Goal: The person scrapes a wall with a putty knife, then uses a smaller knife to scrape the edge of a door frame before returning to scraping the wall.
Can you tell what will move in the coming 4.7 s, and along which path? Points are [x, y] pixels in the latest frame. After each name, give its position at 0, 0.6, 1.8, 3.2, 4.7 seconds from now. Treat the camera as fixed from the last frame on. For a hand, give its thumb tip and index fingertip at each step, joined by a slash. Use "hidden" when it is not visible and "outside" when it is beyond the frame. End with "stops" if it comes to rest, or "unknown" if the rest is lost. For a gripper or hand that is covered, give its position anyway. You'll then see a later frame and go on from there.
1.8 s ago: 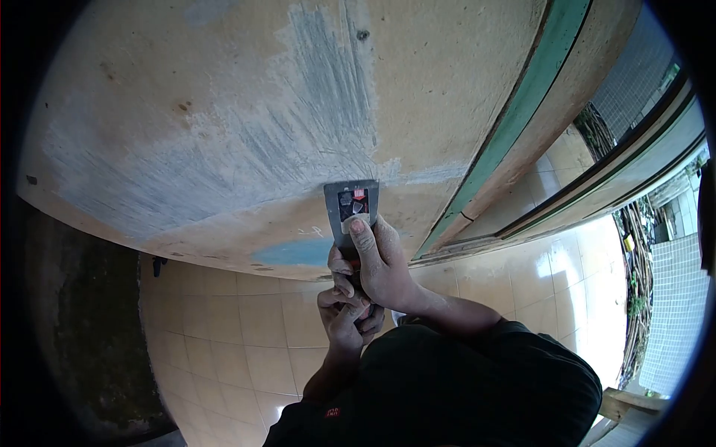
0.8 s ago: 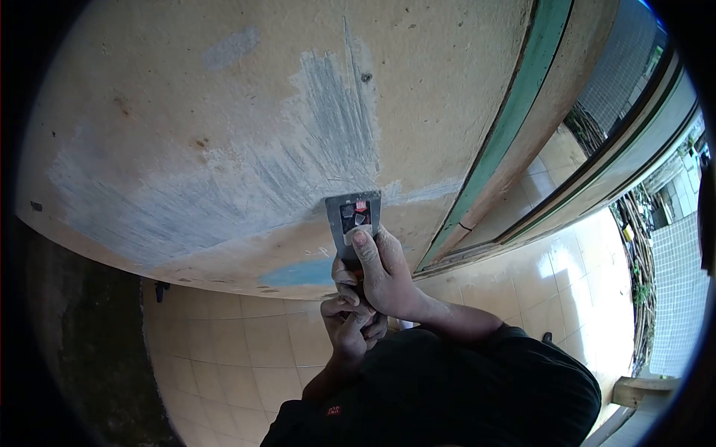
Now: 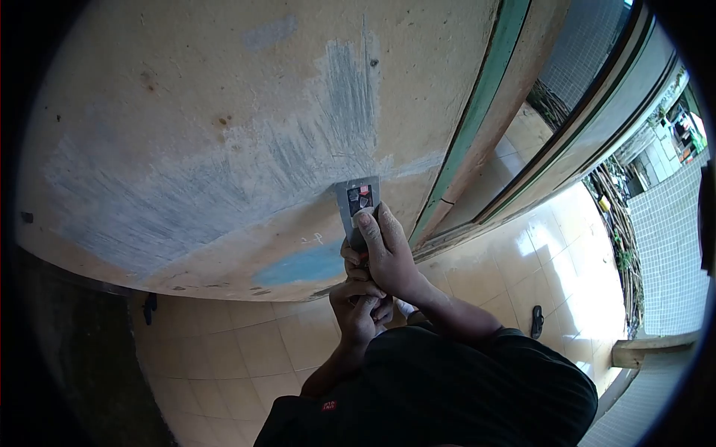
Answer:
putty knife with black and orange handle: [356, 212] [356, 198] [355, 187] [354, 183] [365, 198]
left hand: [375, 287]/[377, 295] [377, 277]/[380, 289] [376, 274]/[381, 287] [374, 277]/[378, 288] [388, 281]/[395, 294]
right hand: [361, 215]/[356, 222] [360, 202]/[354, 210] [358, 192]/[354, 202] [358, 188]/[357, 204] [367, 196]/[368, 213]

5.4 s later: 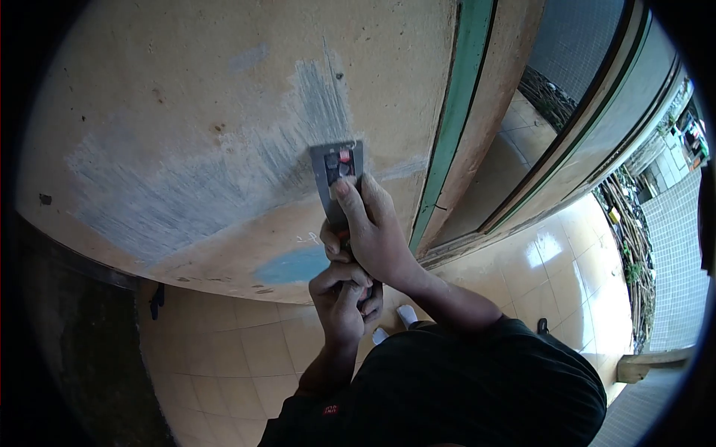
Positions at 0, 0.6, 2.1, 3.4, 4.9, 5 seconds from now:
putty knife with black and orange handle: [336, 183] [332, 182] [347, 194] [364, 221] stops
left hand: [358, 271]/[365, 286] [362, 272]/[366, 284] [372, 277]/[375, 290] [367, 290]/[384, 297] [364, 285]/[381, 294] [361, 288]/[378, 298]
right hand: [342, 185]/[343, 202] [333, 178]/[334, 201] [348, 193]/[347, 212] [368, 228]/[362, 235] [350, 239]/[362, 232] [349, 241]/[362, 233]

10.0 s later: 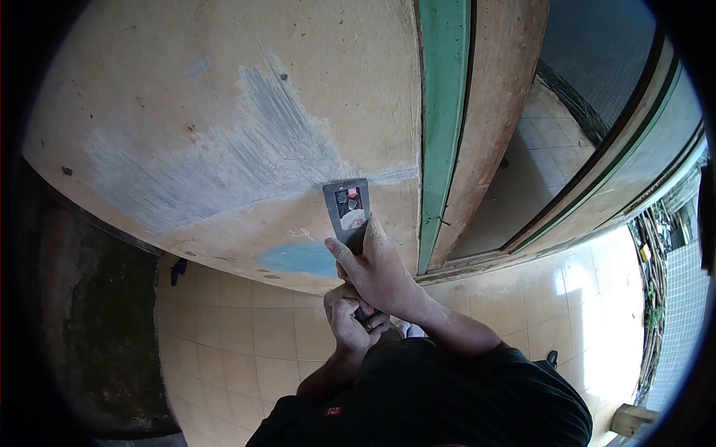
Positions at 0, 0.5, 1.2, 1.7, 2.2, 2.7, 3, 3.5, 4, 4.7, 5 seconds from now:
putty knife with black and orange handle: [351, 223] [348, 217] [341, 224] [338, 214] [333, 216] [332, 213] [329, 210] [334, 205] [331, 210] [369, 248] [361, 241]
left hand: [342, 294]/[361, 306] [339, 284]/[357, 299] [328, 285]/[349, 298] [328, 283]/[347, 297] [324, 284]/[343, 297] [328, 281]/[350, 294] [325, 283]/[346, 297] [326, 279]/[346, 293] [327, 284]/[341, 297] [369, 315]/[376, 315] [349, 307]/[326, 261]
right hand: [330, 244]/[350, 240] [331, 242]/[350, 238] [322, 239]/[341, 236] [319, 233]/[337, 230] [315, 230]/[328, 227] [317, 230]/[331, 229] [313, 229]/[331, 229] [317, 224]/[335, 222] [316, 224]/[333, 223] [353, 269]/[351, 260] [358, 242]/[322, 252]

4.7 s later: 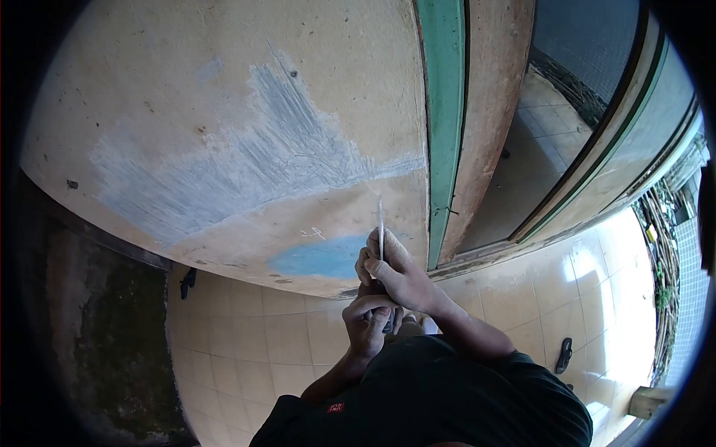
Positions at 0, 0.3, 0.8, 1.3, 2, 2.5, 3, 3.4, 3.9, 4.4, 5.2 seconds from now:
putty knife with black and orange handle: [381, 240] [374, 232] [366, 211] [357, 209] [359, 206] [361, 201] [368, 205] [369, 202] [376, 203] [384, 198] [351, 196]
left hand: [386, 306]/[393, 306] [367, 299]/[340, 256] [357, 288]/[357, 286] [356, 290]/[364, 292] [358, 277]/[363, 290] [357, 278]/[361, 291] [359, 278]/[367, 291] [361, 279]/[368, 290] [363, 274]/[374, 288] [365, 273]/[374, 284] [356, 286]/[358, 287]
right hand: [368, 262]/[365, 254] [372, 232]/[336, 246] [379, 197]/[356, 203] [360, 201]/[355, 217] [363, 196]/[357, 214] [365, 194]/[361, 212] [374, 196]/[367, 210] [374, 192]/[365, 207] [382, 195]/[373, 214] [388, 189]/[383, 207] [324, 205]/[340, 197]

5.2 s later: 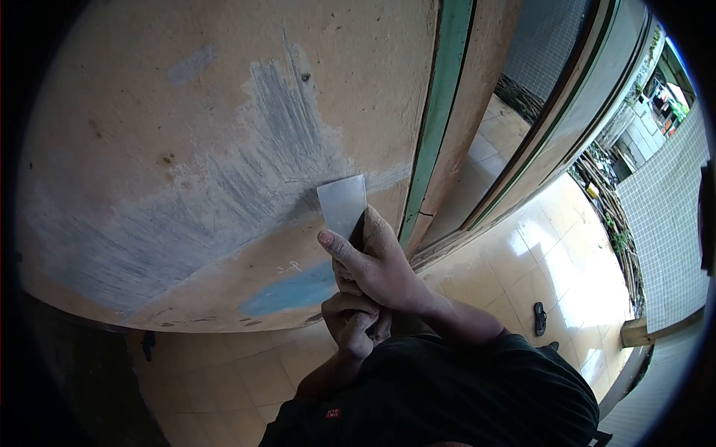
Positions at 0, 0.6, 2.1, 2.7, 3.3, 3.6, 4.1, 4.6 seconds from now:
putty knife with black and orange handle: [345, 219] [342, 219] [340, 204] [337, 215] [332, 213] [336, 213] [330, 206] [331, 207]
left hand: [368, 311]/[373, 312] [359, 314]/[366, 316] [353, 308]/[361, 310] [359, 315]/[365, 317] [354, 315]/[360, 317] [356, 311]/[364, 313] [351, 311]/[358, 315] [352, 309]/[357, 310]
right hand: [323, 235]/[333, 221] [320, 236]/[328, 220] [315, 220]/[324, 211] [315, 230]/[326, 219] [313, 233]/[325, 222] [317, 233]/[332, 224] [309, 230]/[326, 221] [310, 230]/[330, 218]

